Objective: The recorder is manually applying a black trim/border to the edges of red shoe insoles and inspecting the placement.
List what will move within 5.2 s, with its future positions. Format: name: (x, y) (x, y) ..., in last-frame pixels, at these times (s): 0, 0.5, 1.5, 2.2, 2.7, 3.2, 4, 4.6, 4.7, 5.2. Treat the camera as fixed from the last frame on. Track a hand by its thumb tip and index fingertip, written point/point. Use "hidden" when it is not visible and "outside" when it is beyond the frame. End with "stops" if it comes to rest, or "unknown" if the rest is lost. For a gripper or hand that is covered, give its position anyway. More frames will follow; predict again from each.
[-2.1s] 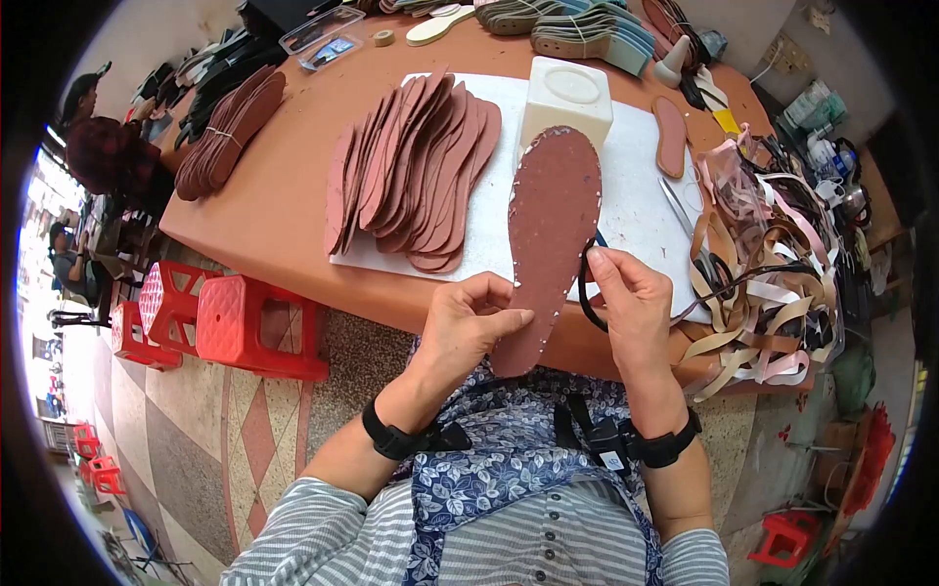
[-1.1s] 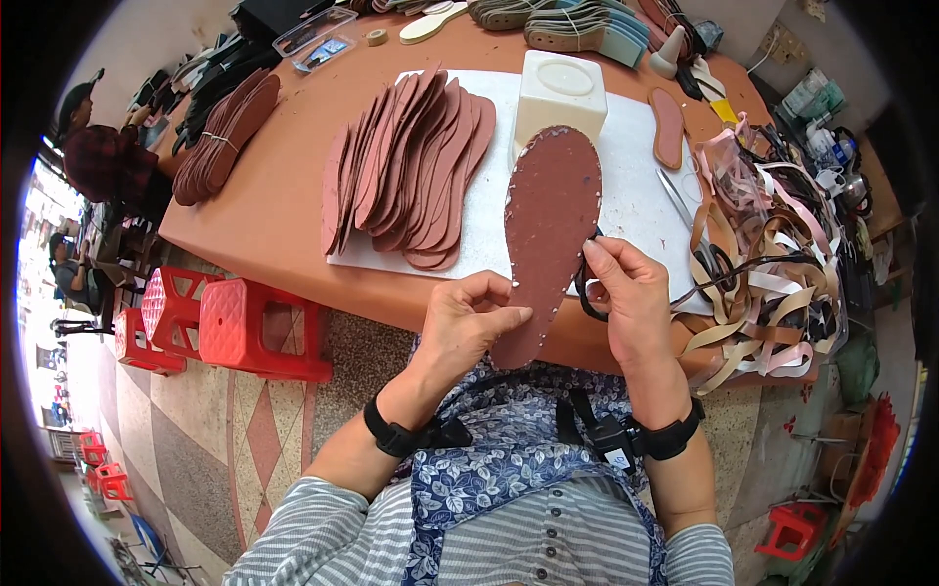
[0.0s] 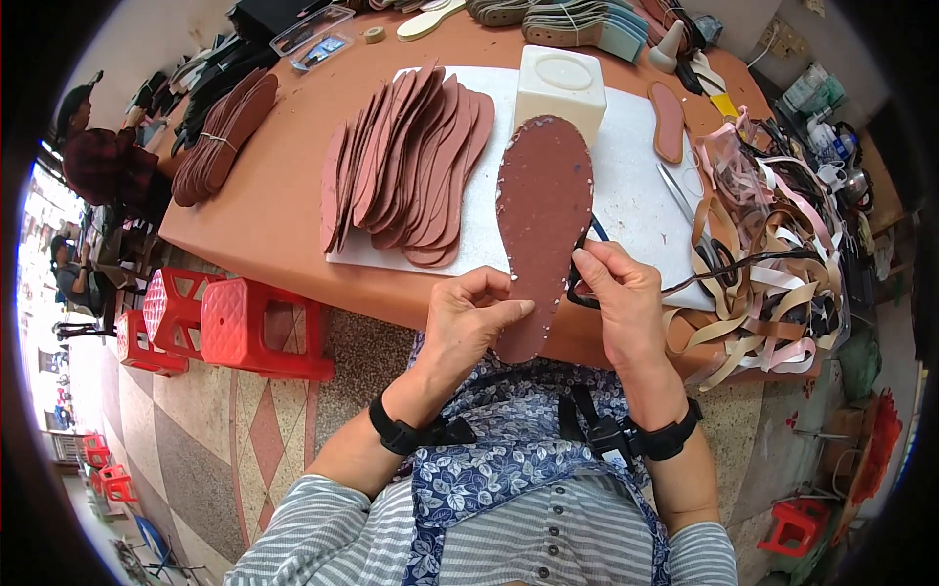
red-brown shoe insole: (540, 236) (537, 234) hidden (497, 289) (487, 287) (478, 285) (485, 284) (481, 284) (482, 283) (475, 292)
black trim strip: (574, 278) (575, 278) (521, 290) (559, 296) (555, 294) (551, 291) (546, 299) stops
left hand: (529, 307)/(523, 295) (526, 299)/(521, 296) (512, 314)/(537, 295) (473, 285)/(482, 282) (455, 282)/(468, 275) (450, 280)/(460, 275) (453, 287)/(459, 285) (451, 287)/(456, 289) stops
right hand: (573, 255)/(565, 241) (571, 255)/(563, 255) (550, 311)/(552, 295) (626, 303)/(618, 285) (628, 305)/(627, 303) (626, 310)/(625, 318) (609, 324)/(601, 329) (615, 324)/(610, 323) (622, 320)/(614, 314) (625, 312)/(613, 301)

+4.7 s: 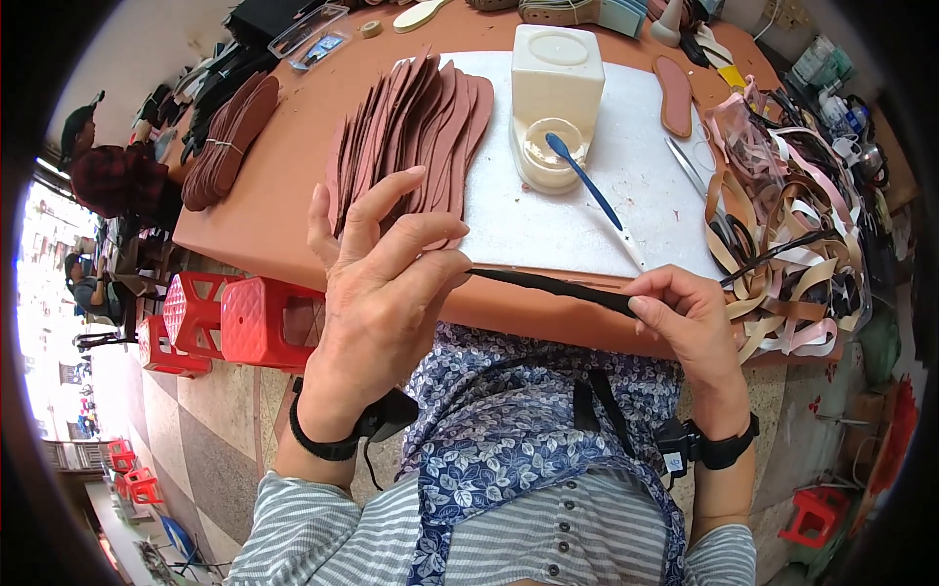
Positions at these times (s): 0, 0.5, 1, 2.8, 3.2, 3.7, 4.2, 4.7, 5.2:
red-brown shoe insole: (481, 267) (475, 276) (471, 275) (546, 309) (547, 306) (546, 303) (540, 312) stops
black trim strip: (552, 284) (548, 280) (543, 276) (582, 290) (579, 286) (584, 282) (581, 282) (581, 276) (577, 273)
left hand: (451, 272)/(454, 273) (446, 271)/(452, 268) (436, 265)/(445, 260) (540, 305)/(535, 293) (539, 295)/(535, 285) (536, 288)/(530, 281) (538, 290)/(526, 284) (546, 291)/(540, 291) (558, 284)/(551, 282)
right hand: (633, 301)/(625, 296) (637, 293)/(625, 282) (631, 294)/(622, 280) (626, 282)/(626, 279) (624, 282)/(622, 276) (630, 272)/(627, 267) (625, 281)/(621, 279) (621, 269)/(621, 271) (605, 270)/(605, 270)

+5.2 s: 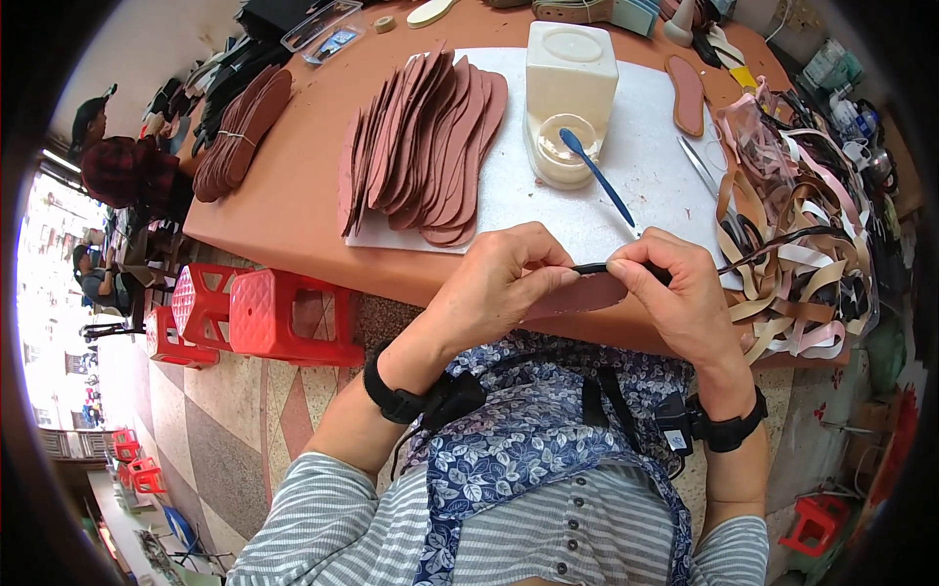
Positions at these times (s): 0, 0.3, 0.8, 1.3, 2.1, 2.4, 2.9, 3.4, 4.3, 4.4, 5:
red-brown shoe insole: (546, 305) (541, 298) (521, 273) (519, 265) (528, 257) (529, 257) (532, 257) (541, 267) hidden hidden (522, 263)
black trim strip: (590, 268) (595, 260) (584, 217) (582, 194) (589, 181) (588, 178) (590, 179) (558, 201) (536, 222) (536, 222) (542, 228)
left hand: (571, 278)/(564, 276) (557, 268)/(546, 268) (529, 230)/(526, 233) (523, 210)/(526, 217) (518, 200)/(526, 199) (517, 195)/(522, 199) (515, 195)/(524, 200) (552, 224)/(555, 197) unknown
right hand: (617, 266)/(617, 266) (635, 266)/(628, 254) (638, 269)/(628, 252) (605, 265)/(597, 251) (571, 252)/(568, 245) (567, 255)/(564, 248) (563, 253)/(560, 248) (566, 249)/(565, 241) (581, 264)/(578, 255) (580, 267)/(578, 254) (572, 280)/(573, 271)

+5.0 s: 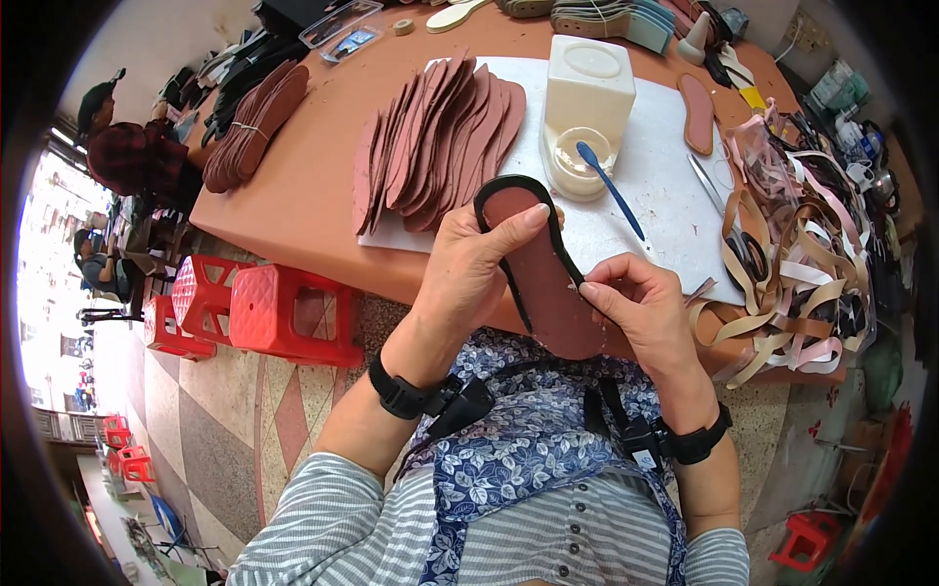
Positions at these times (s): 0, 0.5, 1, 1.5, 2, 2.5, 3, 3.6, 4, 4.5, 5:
left hand: (531, 208)/(541, 207) (536, 209)/(544, 208) (538, 210)/(546, 207) (539, 210)/(547, 209) (540, 211)/(548, 210) (542, 213)/(549, 210) (538, 209)/(546, 209) (538, 205)/(546, 206) (534, 208)/(542, 208) (541, 215)/(547, 210) (565, 273)/(565, 244)
right hand: (582, 289)/(584, 280) (591, 280)/(591, 278) (593, 282)/(594, 265) (595, 281)/(597, 260) (586, 283)/(584, 265) (593, 279)/(595, 276) (592, 282)/(584, 264) (585, 282)/(573, 264) (579, 282)/(571, 267) (575, 288)/(572, 279) (574, 286)/(575, 280)

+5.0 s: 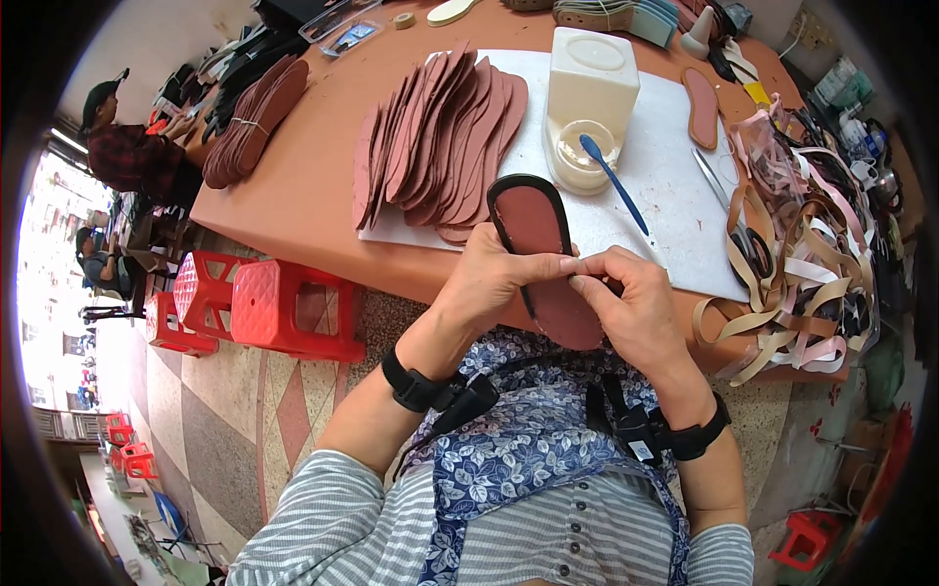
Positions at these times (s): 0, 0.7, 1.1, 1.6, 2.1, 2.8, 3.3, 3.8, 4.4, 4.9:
red-brown shoe insole: (543, 258) (530, 256) (525, 251) (530, 260) (527, 255) (529, 255) (526, 253) (527, 254) (528, 255) (533, 246)
black trim strip: (565, 234) (562, 255) (562, 252) (567, 260) (570, 256) (576, 256) (567, 260) (563, 256) (563, 258) (559, 240)
left hand: (567, 268)/(568, 239) (548, 232)/(545, 213) (543, 223)/(541, 206) (549, 238)/(548, 222) (549, 237)/(548, 218) (553, 237)/(548, 216) (547, 232)/(542, 212) (546, 226)/(545, 211) (543, 224)/(544, 210) (558, 256)/(556, 229)
right hand: (577, 282)/(578, 275) (594, 269)/(591, 267) (598, 274)/(595, 263) (600, 281)/(592, 290) (599, 279)/(601, 283) (602, 273)/(599, 279) (597, 280)/(583, 263) (594, 287)/(577, 259) (587, 284)/(578, 261) (584, 286)/(583, 279)

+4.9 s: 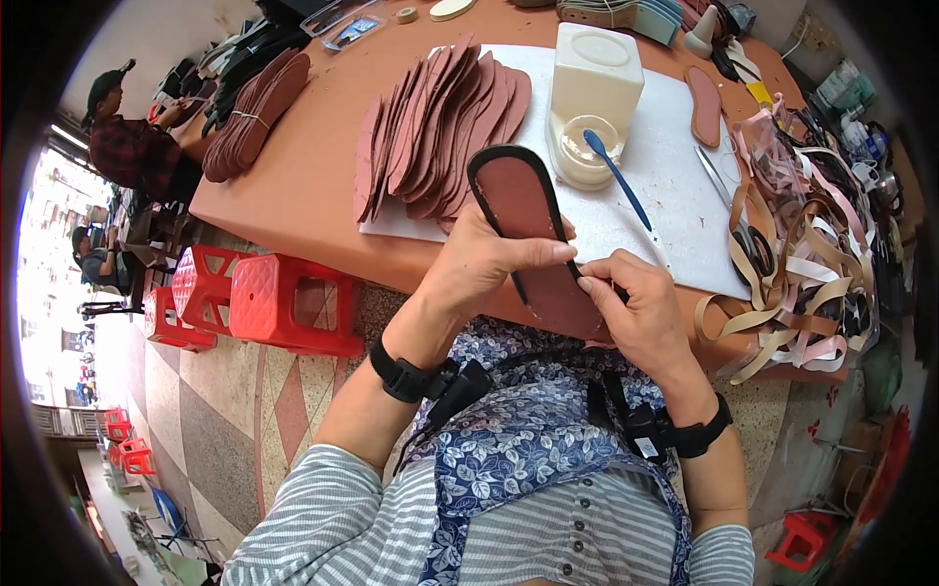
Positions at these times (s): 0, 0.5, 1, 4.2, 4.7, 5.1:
red-brown shoe insole: (536, 240) (537, 239) (520, 228) (471, 255) (442, 256) (524, 284)
black trim strip: (562, 234) (566, 238) (571, 264) (599, 295) (597, 285) (593, 267)
left hand: (561, 250)/(559, 223) (571, 273)/(572, 243) (557, 251)/(553, 221) (566, 287)/(584, 277) (558, 276)/(562, 264) (548, 255)/(549, 247)
right hand: (587, 281)/(585, 274) (587, 276)/(583, 273) (593, 276)/(590, 266) (615, 303)/(610, 288) (627, 285)/(621, 276) (631, 283)/(622, 277)

